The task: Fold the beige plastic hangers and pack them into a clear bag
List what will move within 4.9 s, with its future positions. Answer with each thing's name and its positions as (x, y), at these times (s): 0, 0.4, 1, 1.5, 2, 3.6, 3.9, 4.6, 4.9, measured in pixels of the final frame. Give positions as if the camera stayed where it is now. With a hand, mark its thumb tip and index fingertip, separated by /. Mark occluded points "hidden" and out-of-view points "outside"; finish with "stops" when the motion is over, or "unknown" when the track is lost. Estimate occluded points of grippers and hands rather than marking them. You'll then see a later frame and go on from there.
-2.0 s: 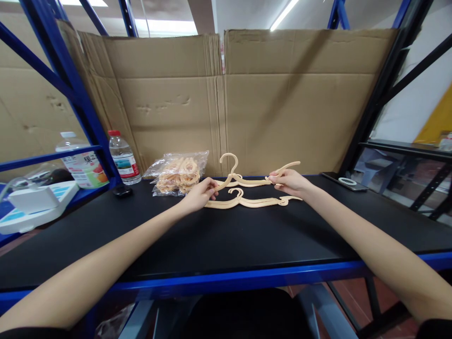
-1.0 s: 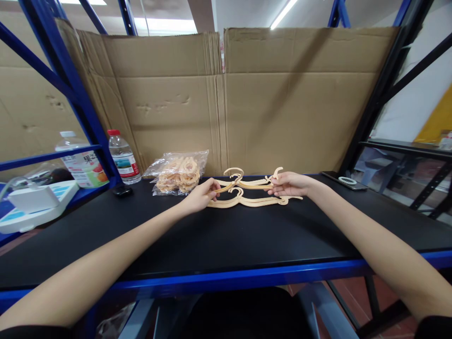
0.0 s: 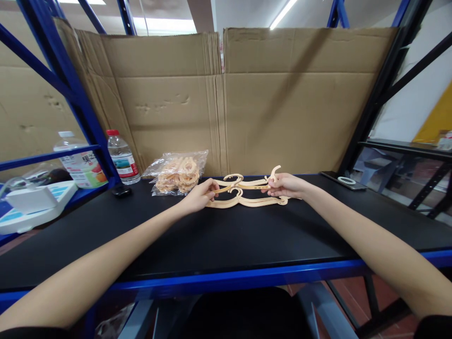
beige plastic hanger: (243, 186) (243, 186) (243, 185) (241, 183) (242, 182) (246, 208) stops
beige hanger arm piece: (273, 173) (273, 174) (272, 173) (276, 169) (288, 176) (292, 200) stops
left hand: (216, 195)/(217, 192) (213, 193)/(216, 192) (213, 193)/(216, 191) (214, 192)/(216, 191) (214, 189)/(214, 190) (220, 215)/(227, 200) (220, 215)/(226, 200) (215, 209)/(223, 197) (214, 209)/(223, 201)
right hand: (267, 185)/(269, 184) (267, 186)/(271, 184) (266, 185)/(270, 185) (265, 182)/(270, 181) (283, 175)/(281, 173) (246, 318)/(216, 273) outside (287, 216)/(268, 193) (281, 215)/(268, 201)

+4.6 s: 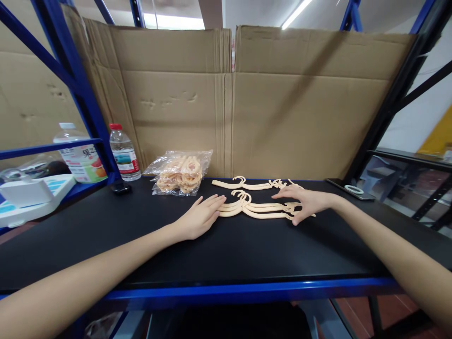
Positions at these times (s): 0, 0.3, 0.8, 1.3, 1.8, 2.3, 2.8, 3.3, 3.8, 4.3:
beige plastic hanger: (248, 187) (248, 187) (248, 187) (248, 187) (248, 187) (249, 187) (250, 183) (249, 194) (246, 198) (245, 200)
beige hanger arm piece: hidden hidden hidden hidden (288, 184) (288, 176) (287, 168) (271, 170) (293, 179) (286, 186)
left hand: (219, 212)/(226, 200) (217, 212)/(226, 203) (218, 210)/(225, 200) (222, 192)/(228, 183) (225, 187)/(228, 186) (228, 185)/(228, 188) (227, 179)/(230, 178) (223, 198)/(228, 196) (220, 205)/(222, 202) (220, 207)/(223, 204)
right hand: (293, 224)/(274, 198) (287, 223)/(273, 206) (285, 202)/(278, 198) (292, 185)/(287, 184) (290, 188)/(285, 189) (290, 175)/(286, 176) (295, 160)/(295, 162) (278, 185)/(281, 184) (281, 197)/(283, 195) (280, 198)/(283, 200)

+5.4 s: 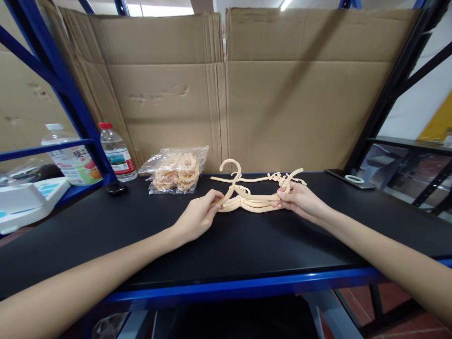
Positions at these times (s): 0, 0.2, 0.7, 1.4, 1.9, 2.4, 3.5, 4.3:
beige hanger arm piece: (290, 177) (294, 176) (298, 195) (295, 194) stops
left hand: (220, 206)/(224, 202) (220, 204)/(224, 199) (220, 209)/(222, 207) (220, 210)/(225, 211) (218, 207)/(224, 207) (215, 206)/(220, 205) (202, 200)/(210, 202) (198, 204)/(205, 211)
right hand: (275, 195)/(283, 193) (278, 188)/(280, 188) (297, 197)/(298, 195) (297, 204)/(298, 203) (295, 201)/(295, 198) (292, 191)/(290, 190) (301, 174)/(300, 177) (296, 176)/(296, 180)

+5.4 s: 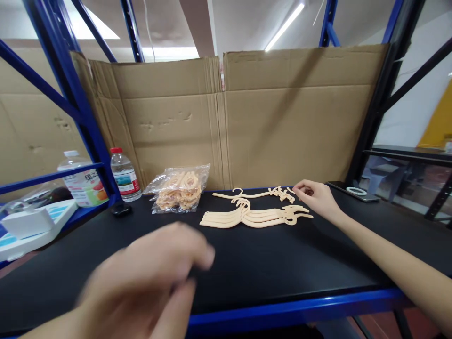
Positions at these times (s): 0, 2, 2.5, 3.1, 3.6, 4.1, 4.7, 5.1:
beige plastic hanger: (247, 196) (247, 196) (249, 195) (246, 182) (243, 210) (244, 210) stops
beige hanger arm piece: (291, 191) (302, 194) (301, 194) (298, 169) (292, 189) (292, 194) (288, 199) (288, 195)
left hand: (202, 223)/(213, 220) (234, 191)/(238, 184) (229, 195)/(229, 196) (226, 191)/(228, 189) (221, 221)/(225, 220) stops
right hand: (296, 190)/(295, 193) (300, 192)/(303, 195) (303, 196)/(304, 198) (300, 179)/(303, 180) (279, 206)/(281, 204) (284, 202)/(285, 206) (282, 209)/(286, 210) (280, 211)/(285, 210)

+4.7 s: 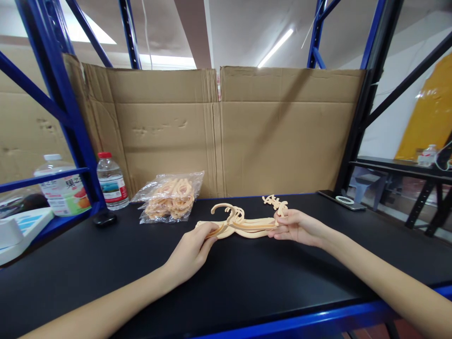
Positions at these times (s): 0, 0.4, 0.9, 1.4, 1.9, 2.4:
beige plastic hanger: (239, 225) (238, 225) (238, 220) (237, 212) (248, 220) (248, 216)
beige hanger arm piece: (281, 209) (281, 206) (290, 203) (287, 205) (292, 217) (287, 214)
left hand: (214, 236)/(220, 234) (213, 236)/(220, 234) (216, 236)/(223, 229) (214, 230)/(217, 228) (217, 243)/(221, 243) (227, 246)/(228, 226)
right hand: (275, 220)/(280, 221) (274, 222)/(279, 221) (274, 221)/(280, 218) (290, 207)/(288, 205) (298, 229)/(297, 228) (258, 241)/(257, 219)

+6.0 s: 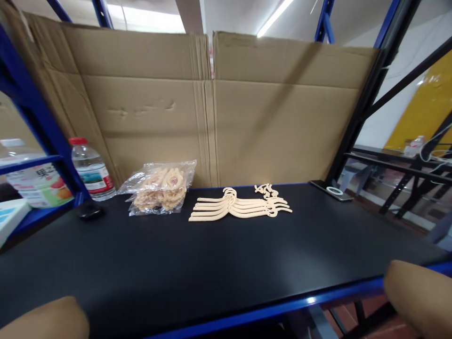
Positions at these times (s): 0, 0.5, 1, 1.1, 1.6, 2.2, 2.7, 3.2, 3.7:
beige plastic hanger: (239, 216) (239, 216) (239, 216) (239, 216) (246, 212) (249, 213) (249, 213) (249, 213) hidden
beige plastic hanger: (240, 200) (240, 200) (240, 200) (240, 200) (247, 205) (249, 219) stops
beige plastic hanger: (239, 211) (239, 211) (239, 211) (239, 211) (246, 209) (249, 209) (249, 209) (249, 209) hidden
beige plastic hanger: (239, 207) (239, 207) (239, 207) (239, 207) (245, 206) (248, 206) (248, 206) (248, 206) hidden
beige hanger arm piece: (282, 209) (282, 209) (287, 208) (288, 208) (292, 207) (290, 205) stops
beige hanger arm piece: (273, 191) (273, 191) (273, 191) (273, 191) (273, 191) (276, 189) (278, 187) (266, 176) (226, 219)

